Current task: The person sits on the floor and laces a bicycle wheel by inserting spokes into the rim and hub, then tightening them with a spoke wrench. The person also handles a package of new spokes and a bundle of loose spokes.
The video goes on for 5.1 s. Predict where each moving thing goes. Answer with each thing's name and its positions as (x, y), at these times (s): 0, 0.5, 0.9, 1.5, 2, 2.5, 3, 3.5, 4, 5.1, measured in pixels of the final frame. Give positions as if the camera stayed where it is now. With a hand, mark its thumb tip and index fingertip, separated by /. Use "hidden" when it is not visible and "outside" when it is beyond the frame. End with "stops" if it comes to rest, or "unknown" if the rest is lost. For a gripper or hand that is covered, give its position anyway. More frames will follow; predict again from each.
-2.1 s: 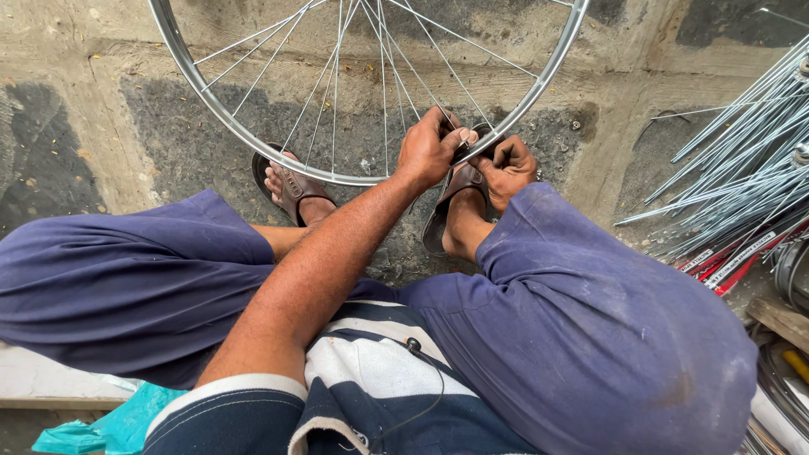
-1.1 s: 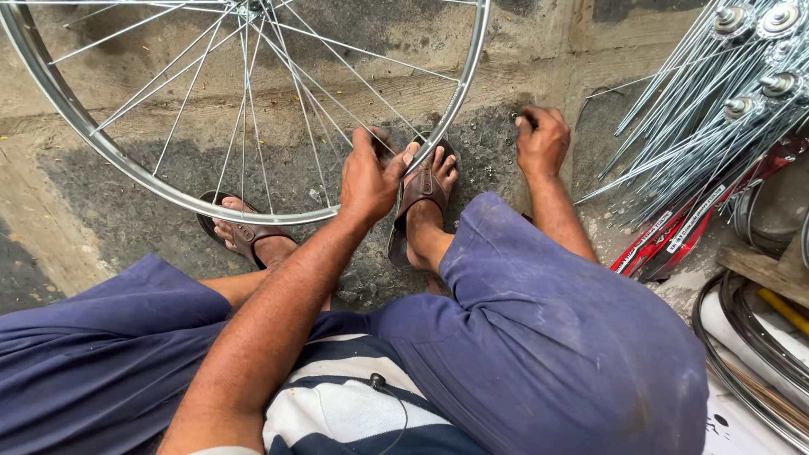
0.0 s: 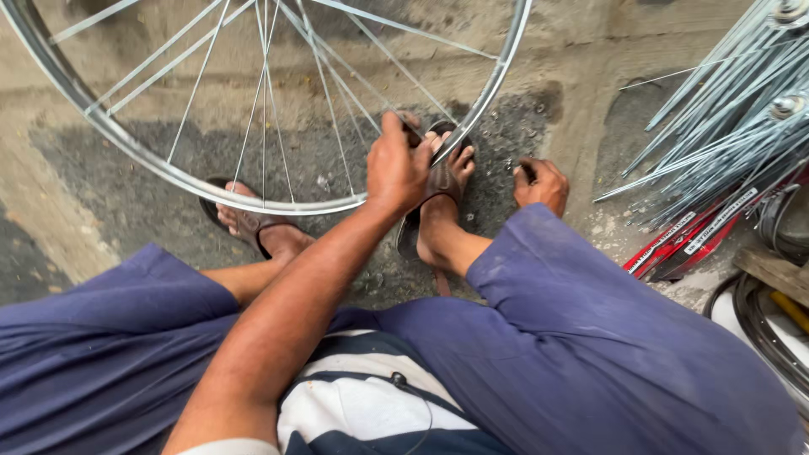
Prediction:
silver spoked bicycle wheel: (268, 63) (276, 80) (277, 69) (280, 47) (310, 61) (321, 71) (324, 75) (324, 76) (319, 76) (288, 77)
left hand: (428, 141)/(409, 123) (438, 142)/(416, 119) (438, 141)/(415, 124) (441, 139)/(419, 122) (394, 154)/(371, 112) (429, 140)/(418, 128) (433, 138)/(425, 133) (433, 138)/(423, 133) (431, 139)/(419, 133) (434, 150)/(420, 122)
right hand: (517, 169)/(520, 164) (501, 161)/(512, 166) (507, 157)/(510, 160) (499, 148)/(497, 135) (489, 115)/(490, 108) (489, 128)/(496, 117) (446, 167)/(468, 171) (445, 167)/(471, 174) (450, 164)/(467, 158) (496, 172)/(501, 166)

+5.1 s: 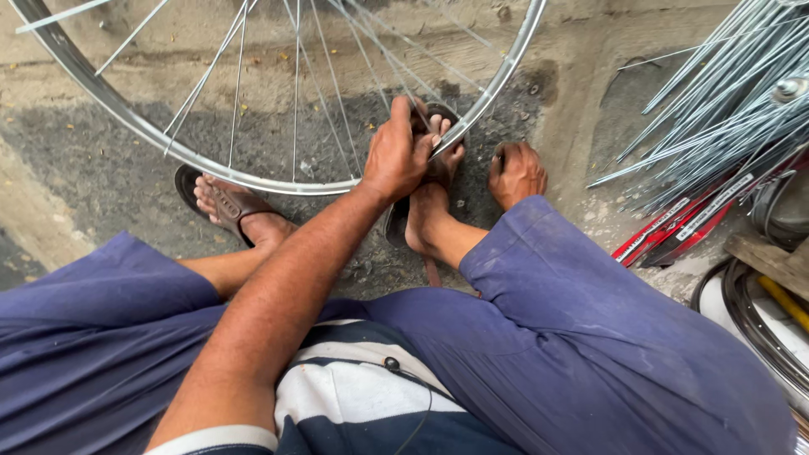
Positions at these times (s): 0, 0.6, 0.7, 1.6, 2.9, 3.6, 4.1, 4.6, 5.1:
silver spoked bicycle wheel: (281, 57) (286, 31) (285, 29) (285, 12) (326, 50) (321, 52) (318, 18) outside outside
left hand: (435, 137)/(422, 108) (445, 134)/(429, 106) (443, 131)/(426, 107) (449, 137)/(447, 131) (466, 147)/(462, 117) (461, 119)/(453, 113) (460, 132)/(458, 113) (419, 120)/(409, 104) outside
right hand: (496, 161)/(502, 154) (526, 142)/(531, 141) (522, 146)/(527, 145) (537, 132)/(536, 124) (491, 131)/(490, 119) (478, 123)/(471, 106) (474, 143)/(473, 132) (465, 131)/(465, 115) (451, 144)/(449, 134)

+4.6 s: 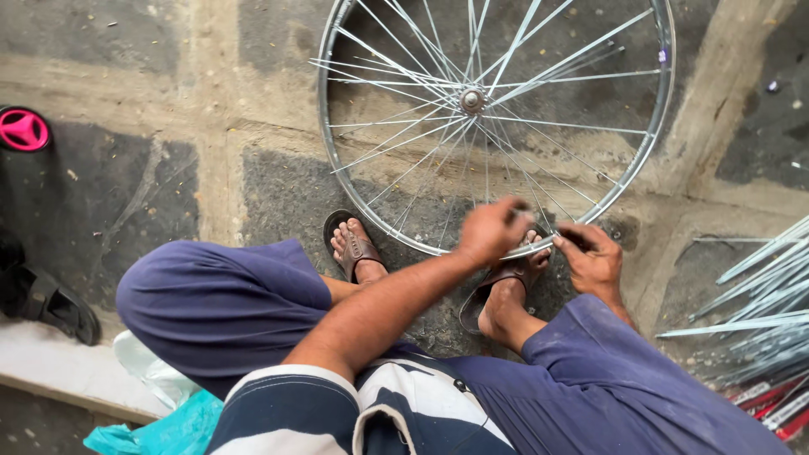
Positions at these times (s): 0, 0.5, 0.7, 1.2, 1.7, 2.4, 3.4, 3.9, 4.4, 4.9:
silver spoked bicycle wheel: (490, 101) (496, 91) (494, 88) (491, 96) (476, 123) (466, 144) (465, 145) (460, 141) (443, 127) (445, 126)
left hand: (525, 220)/(519, 210) (439, 108)/(450, 106) (437, 95)/(453, 89) (403, 101)/(402, 95) (531, 234)/(523, 224) (527, 230)/(520, 227) (528, 229)/(519, 229) (527, 228)/(517, 229) (521, 233)/(511, 214) (521, 235)/(510, 210)
right hand: (559, 240)/(561, 228) (545, 246)/(545, 239) (548, 248)/(549, 240) (561, 237)/(563, 229) (559, 230)/(562, 225) (527, 261)/(530, 256) (531, 251)/(548, 261) (529, 249)/(545, 260) (525, 258)/(534, 251) (608, 267)/(609, 265)

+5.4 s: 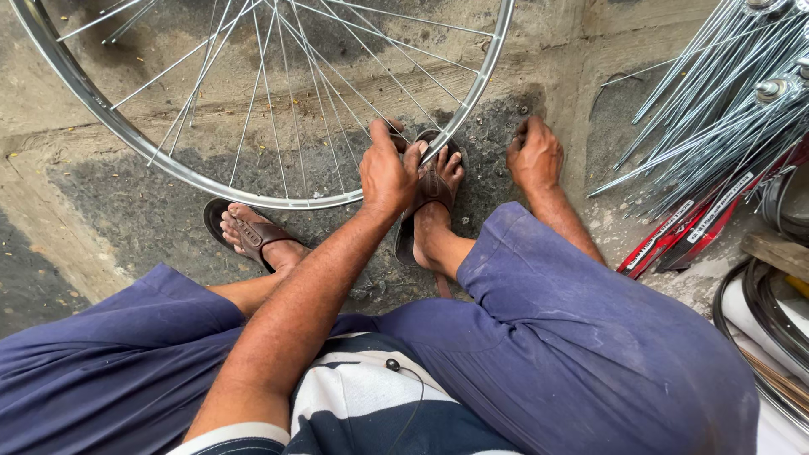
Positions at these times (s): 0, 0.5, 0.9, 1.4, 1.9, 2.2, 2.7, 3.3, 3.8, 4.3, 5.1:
silver spoked bicycle wheel: (265, 57) (262, 56) (269, 40) outside outside (289, 1) (308, 51) (303, 94) (307, 98) (306, 92) (307, 88)
left hand: (418, 146)/(392, 128) (416, 151)/(396, 127) (418, 146)/(392, 125) (386, 153)/(367, 124) (411, 133)/(384, 116) (434, 152)/(418, 150) (442, 150)/(441, 140) (430, 141)/(434, 129) (413, 141)/(409, 128) (398, 152)/(386, 142) (417, 136)/(402, 126)
right hand: (523, 137)/(523, 132) (519, 140)/(522, 134) (527, 143)/(530, 139) (522, 168)/(527, 160) (484, 164)/(484, 165) (484, 151)/(481, 149) (447, 141)/(449, 138) (442, 143)/(443, 134) (444, 148)/(451, 136) (445, 172)/(447, 161) (434, 158)/(454, 156)

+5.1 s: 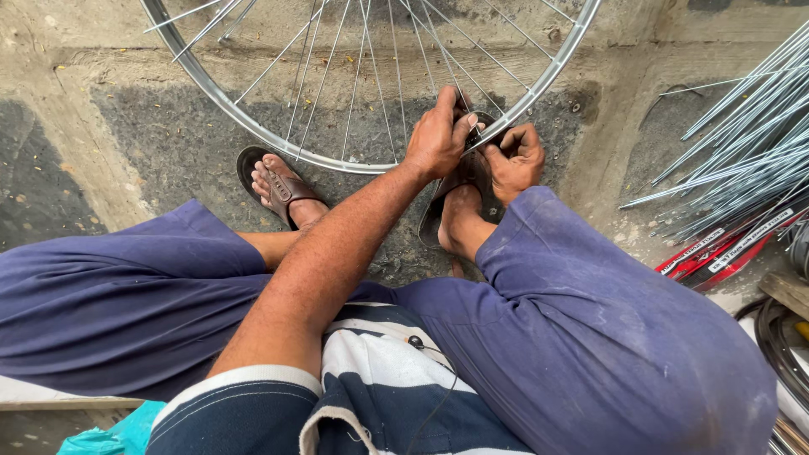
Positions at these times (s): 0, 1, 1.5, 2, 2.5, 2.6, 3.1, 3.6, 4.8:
silver spoked bicycle wheel: (372, 51) (351, 32) outside outside outside outside outside outside outside
red spoke package: (695, 250) (695, 250) (695, 250) (695, 250) (695, 250) (695, 250) (695, 250) (700, 251) (775, 264)
left hand: (472, 116)/(459, 105) (486, 116)/(489, 110) (484, 114)/(492, 105) (485, 121)/(488, 107) (479, 125)/(488, 108) (485, 116)/(491, 110) (484, 119)/(501, 104) (443, 119)/(448, 99) (566, 203)/(574, 165)
right hand: (485, 143)/(506, 144) (535, 136)/(543, 125) (525, 166)/(532, 141) (525, 144)/(556, 101) (548, 124)/(577, 98) (543, 122)/(579, 93) (529, 242)/(548, 225) (641, 282)/(658, 295) (658, 301)/(656, 300)

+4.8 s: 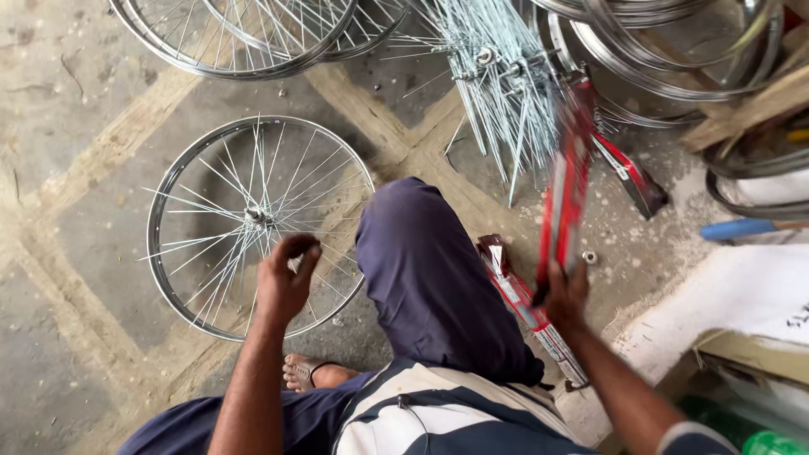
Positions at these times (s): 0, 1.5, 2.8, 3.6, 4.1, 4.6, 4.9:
red spoke package: (568, 190) (499, 210) (504, 199) (502, 194) (500, 174) (499, 167) (501, 150)
left hand: (318, 247)/(312, 237) (308, 247)/(286, 224) unknown
right hand: (555, 263)/(560, 264) (566, 228)/(580, 190) (540, 170)/(548, 154) (538, 151)/(541, 157) (531, 143)/(536, 163) (522, 144)/(527, 159) (556, 110)/(559, 129)

